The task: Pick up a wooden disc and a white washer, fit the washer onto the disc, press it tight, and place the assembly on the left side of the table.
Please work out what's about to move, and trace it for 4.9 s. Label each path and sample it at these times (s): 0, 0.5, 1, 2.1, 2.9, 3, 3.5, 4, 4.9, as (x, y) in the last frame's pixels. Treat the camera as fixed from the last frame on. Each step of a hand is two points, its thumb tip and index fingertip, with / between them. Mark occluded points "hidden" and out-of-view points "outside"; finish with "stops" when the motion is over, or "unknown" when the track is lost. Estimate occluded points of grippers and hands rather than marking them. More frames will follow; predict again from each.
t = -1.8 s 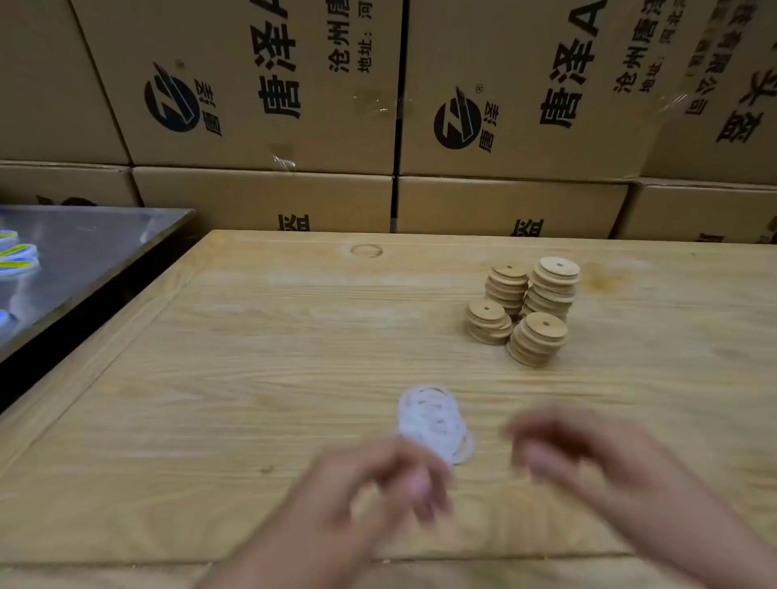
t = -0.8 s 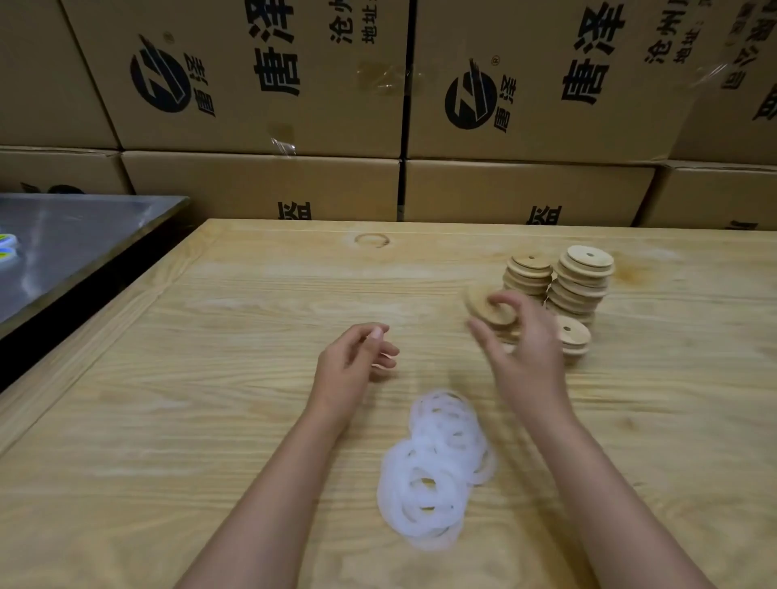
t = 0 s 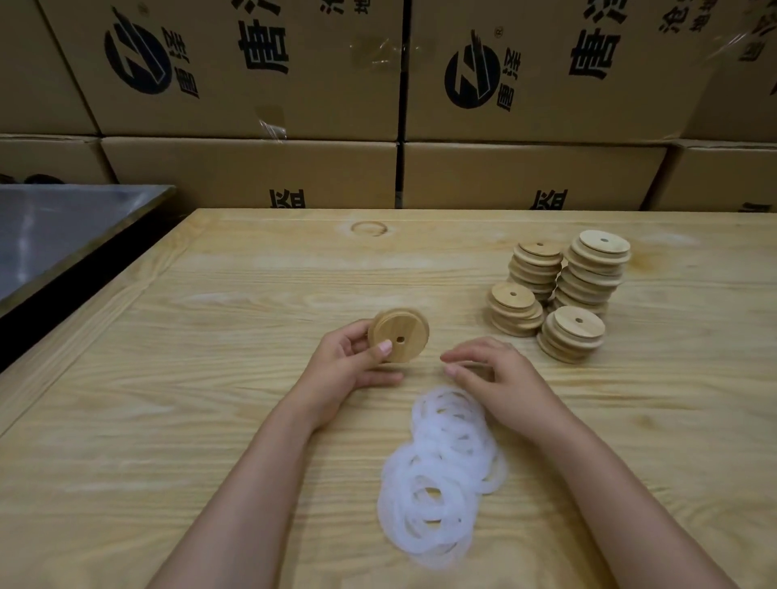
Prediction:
round wooden disc with center hole: (399, 336) (404, 341) (404, 340) (425, 348) (426, 348) (425, 347) (423, 346) (423, 349) (411, 345)
translucent white ring washer: hidden hidden (440, 403) (429, 351) (425, 349) (425, 348) (423, 346) (422, 352) (411, 346)
left hand: (392, 346)/(400, 327) (394, 350)/(402, 331) (396, 348)/(405, 335) (411, 340)/(401, 330) (403, 332)/(397, 337) (403, 332)/(397, 337) (402, 334)/(397, 335) (401, 340)/(397, 344) (396, 328)/(403, 320)
right hand: (439, 367)/(434, 357) (441, 393)/(432, 379) (445, 375)/(444, 377) (443, 329)/(443, 331) (449, 328)/(452, 329) (446, 330)/(448, 328) (443, 331)/(445, 330) (443, 333)/(441, 336) (433, 338)/(432, 344)

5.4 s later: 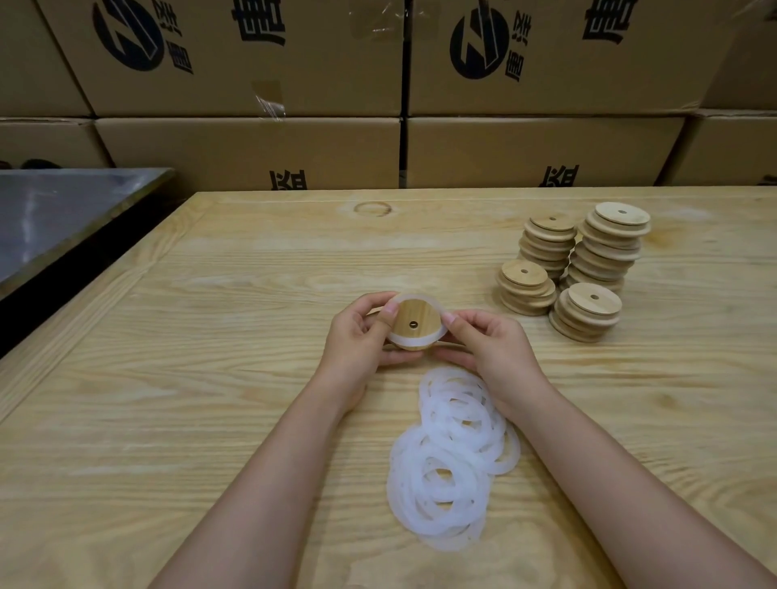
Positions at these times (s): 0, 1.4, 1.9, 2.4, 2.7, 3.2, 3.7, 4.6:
round wooden disc with center hole: (414, 323) (409, 318) (402, 313) (410, 314) (402, 312) (414, 306) (419, 313) (404, 306)
translucent white ring washer: (414, 321) (412, 315) (404, 312) (410, 314) (403, 311) (414, 306) (419, 314) (405, 308)
right hand: (443, 315)/(431, 327) (427, 331)/(429, 342) (422, 332)/(425, 341) (426, 327)/(425, 342) (422, 331)/(422, 342) (434, 319)/(431, 329) (432, 331)/(435, 345) (424, 326)/(423, 336)

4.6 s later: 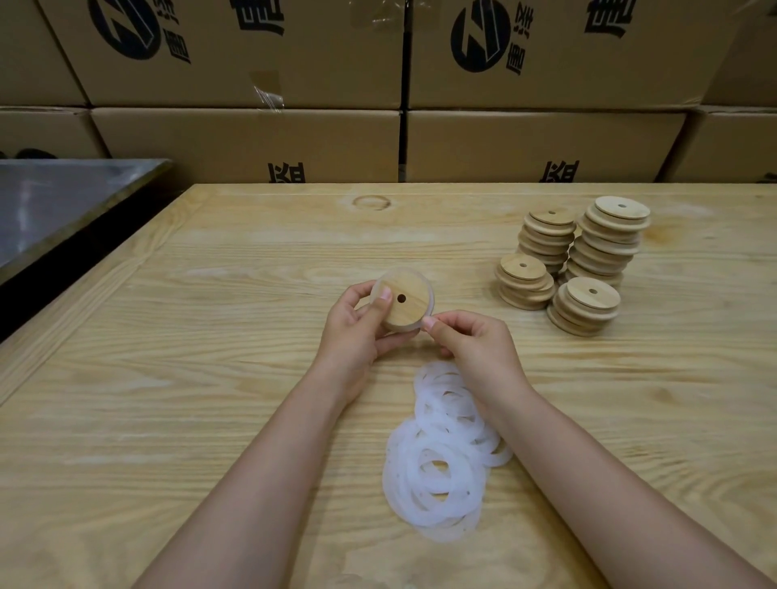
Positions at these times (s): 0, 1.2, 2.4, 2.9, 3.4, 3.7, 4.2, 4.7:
round wooden disc with center hole: (402, 299) (416, 300) (435, 304) (437, 304) (445, 297) (443, 296) (441, 296) (419, 309)
translucent white ring washer: (403, 300) (416, 300) (435, 306) (435, 306) (444, 298) (443, 297) (441, 296) (419, 307)
left hand: (390, 288)/(391, 285) (409, 306)/(390, 300) (406, 309)/(405, 312) (408, 316)/(415, 325) (419, 319)/(421, 320) (414, 310)/(412, 303) (421, 311)/(417, 298) (415, 318)/(400, 299)
right hand: (422, 318)/(421, 328) (435, 316)/(435, 325) (444, 300)/(435, 303) (446, 303)/(441, 299) (452, 298)/(445, 295) (446, 301)/(446, 294) (438, 308)/(450, 304) (442, 308)/(441, 297)

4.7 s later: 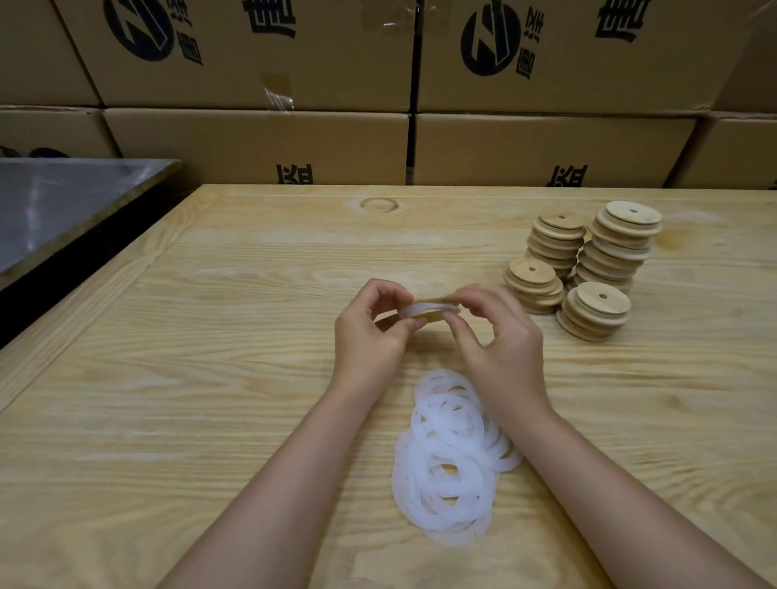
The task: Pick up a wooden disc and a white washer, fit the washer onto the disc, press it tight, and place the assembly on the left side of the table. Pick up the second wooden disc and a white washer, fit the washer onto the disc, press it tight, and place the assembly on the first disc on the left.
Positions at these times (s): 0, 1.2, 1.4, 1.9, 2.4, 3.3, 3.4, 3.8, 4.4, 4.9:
round wooden disc with center hole: (429, 311) (426, 322) (428, 328) (424, 322) (435, 328) (315, 302) (287, 293) (260, 290) (234, 289) (234, 289)
translucent white ring washer: (429, 310) (423, 318) (425, 328) (423, 319) (435, 327) (315, 302) (288, 293) (261, 291) (234, 290) (234, 290)
left hand: (425, 320)/(410, 301) (422, 326)/(428, 305) (423, 331)/(440, 314) (432, 327)/(430, 310) (439, 319)/(420, 274) (298, 295)/(288, 282) (283, 290)/(262, 280) (287, 280)/(231, 287) (283, 290)/(231, 270) (366, 311)/(361, 298)
right hand: (452, 311)/(451, 300) (447, 318)/(445, 318) (442, 324)/(437, 320) (448, 320)/(445, 320) (451, 315)/(461, 299) (465, 313)/(456, 320) (464, 314)/(455, 320) (463, 316)/(454, 319) (465, 314)/(457, 319) (563, 306)/(605, 280)

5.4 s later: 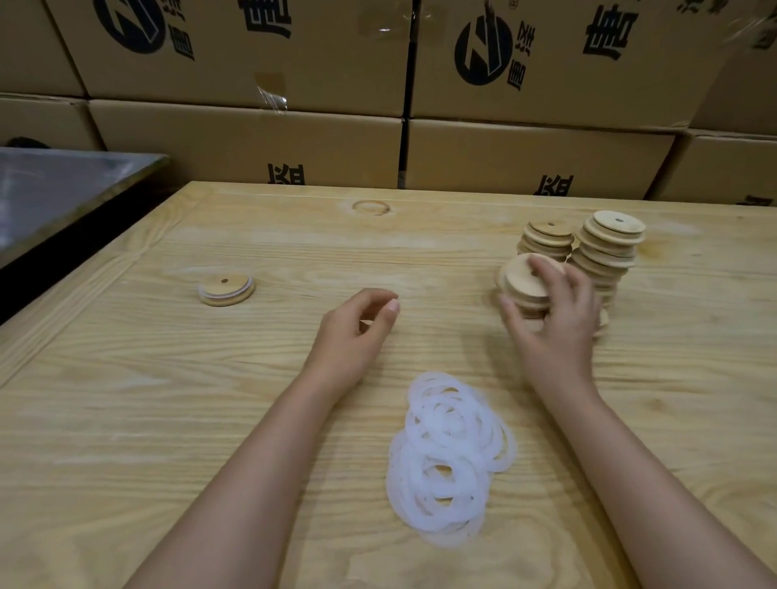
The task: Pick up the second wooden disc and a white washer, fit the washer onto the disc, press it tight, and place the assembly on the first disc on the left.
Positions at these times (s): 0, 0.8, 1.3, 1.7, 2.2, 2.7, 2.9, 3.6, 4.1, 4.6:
round wooden disc with center hole: (532, 279) (421, 324) (425, 325) (429, 332) (435, 333) (433, 332) (433, 331) (431, 329) stops
translucent white ring washer: hidden (436, 399) (433, 370) (435, 342) (436, 339) (434, 334) (433, 333) (432, 335) (430, 333) (427, 329)
left hand: (394, 301)/(401, 297) (410, 336)/(415, 311) (420, 337)/(423, 314) (424, 337)/(415, 309) (421, 326)/(418, 324) (421, 321)/(421, 319) (431, 334)/(423, 317) (413, 321)/(413, 321) (406, 320)/(403, 319) (418, 316)/(427, 302)
right hand: (502, 296)/(528, 259) (417, 405)/(434, 391) (433, 344)/(438, 344) (446, 322)/(451, 322) (451, 317)/(453, 319) (450, 318)/(449, 320) (448, 314)/(451, 318) (449, 321)/(449, 320) stops

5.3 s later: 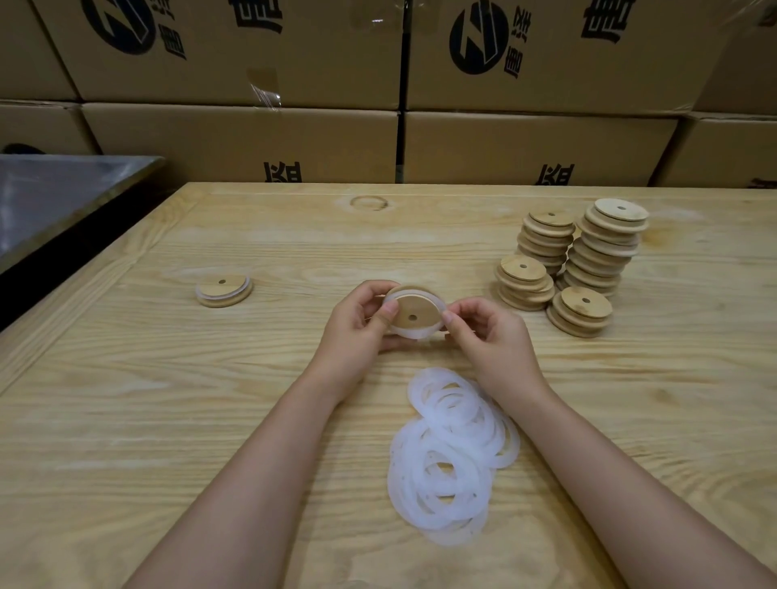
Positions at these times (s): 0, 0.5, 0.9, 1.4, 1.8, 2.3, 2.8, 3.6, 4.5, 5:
round wooden disc with center hole: (414, 312) (410, 309) (407, 304) (409, 301) (404, 303) (402, 301) (413, 320) (407, 309) stops
translucent white ring washer: (415, 315) (411, 311) (409, 305) (410, 301) (405, 302) (404, 301) (413, 320) (408, 309) stops
left hand: (395, 301)/(403, 290) (390, 296)/(399, 291) (386, 293)/(394, 289) (388, 292)/(397, 288) (395, 291)/(405, 291) (392, 291)/(406, 289) (414, 306)/(414, 307) (403, 301)/(405, 299) (398, 295)/(405, 296) (401, 296)/(404, 302)
right hand: (442, 313)/(442, 316) (439, 314)/(438, 319) (434, 318)/(434, 325) (435, 317)/(430, 324) (431, 319)/(432, 325) (426, 316)/(426, 322) (439, 318)/(433, 325) (436, 317)/(434, 325) (427, 316)/(425, 319) (424, 320)/(417, 335)

